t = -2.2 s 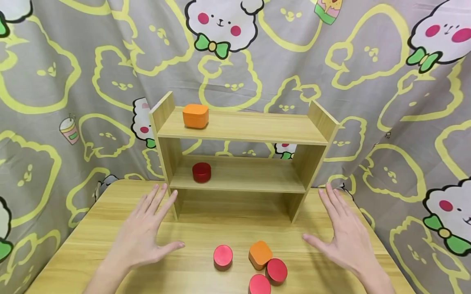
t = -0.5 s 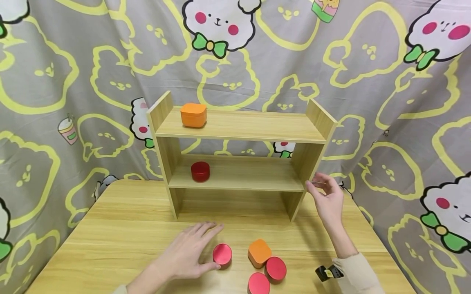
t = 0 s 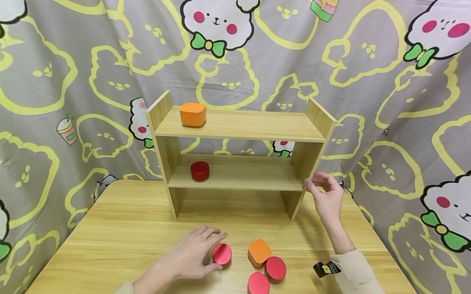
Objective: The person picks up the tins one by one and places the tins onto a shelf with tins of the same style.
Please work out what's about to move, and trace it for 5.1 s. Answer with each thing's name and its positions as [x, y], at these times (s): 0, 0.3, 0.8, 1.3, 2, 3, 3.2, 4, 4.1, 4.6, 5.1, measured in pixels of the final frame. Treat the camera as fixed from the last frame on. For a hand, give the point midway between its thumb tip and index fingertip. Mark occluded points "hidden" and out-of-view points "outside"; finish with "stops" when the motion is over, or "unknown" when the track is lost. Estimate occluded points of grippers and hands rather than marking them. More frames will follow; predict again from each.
round red tin: [222, 256] [222, 256] [222, 256] [222, 255] [223, 255] [227, 242] [228, 236] [231, 203] [230, 199] [226, 180] [223, 173]
left hand: [225, 253] [224, 255] [226, 257] [226, 259] [226, 261] [232, 247] [233, 240] [235, 207] [235, 202] [229, 183] [228, 175]

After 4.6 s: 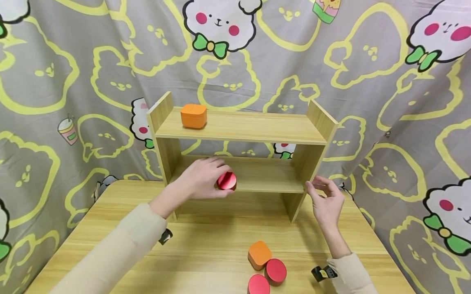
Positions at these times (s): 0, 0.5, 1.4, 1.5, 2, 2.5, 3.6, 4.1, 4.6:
round red tin: [227, 181] [224, 174] [223, 171] stops
left hand: [230, 184] [229, 176] [227, 171] [228, 170] [231, 176] [233, 204] [248, 268] [255, 289] [260, 290]

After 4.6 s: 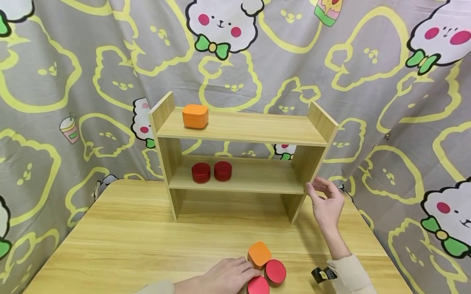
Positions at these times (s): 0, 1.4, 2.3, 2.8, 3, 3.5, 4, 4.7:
round red tin: [258, 287] [253, 285] [248, 263] [249, 243] [250, 234] [248, 213] [249, 200] [247, 182]
left hand: [260, 290] [252, 288] [250, 268] [251, 248] [251, 238] [249, 217] [249, 204] [247, 185]

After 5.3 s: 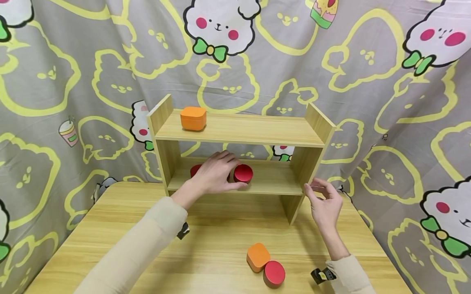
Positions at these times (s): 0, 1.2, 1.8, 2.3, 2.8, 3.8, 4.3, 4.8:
left hand: [243, 178] [243, 176] [244, 181] [248, 198] [256, 222] [258, 258] [261, 260] [263, 262]

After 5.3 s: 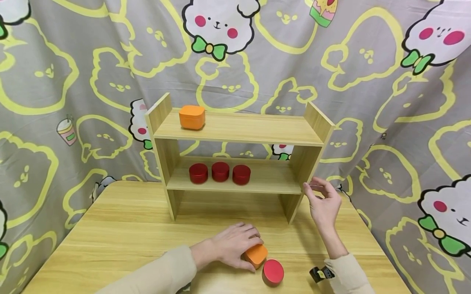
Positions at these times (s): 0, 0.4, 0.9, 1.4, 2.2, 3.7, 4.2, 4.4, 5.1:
square orange tin: [255, 256] [254, 255] [253, 255] [251, 250] [244, 234] [221, 156] [214, 129] [214, 125] [216, 123]
left hand: [260, 260] [257, 258] [256, 259] [252, 254] [245, 236] [223, 159] [214, 131] [214, 128] [216, 125]

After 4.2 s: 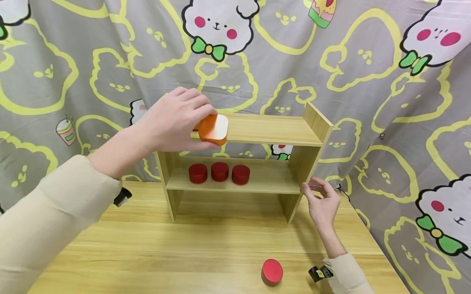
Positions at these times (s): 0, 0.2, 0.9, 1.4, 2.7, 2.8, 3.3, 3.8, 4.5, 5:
square orange tin: [213, 130] [213, 125] [215, 124] [217, 122] stops
left hand: [213, 132] [214, 128] [215, 125] [217, 124] [218, 122] [218, 121] [223, 131] [233, 159] [240, 215] [250, 237]

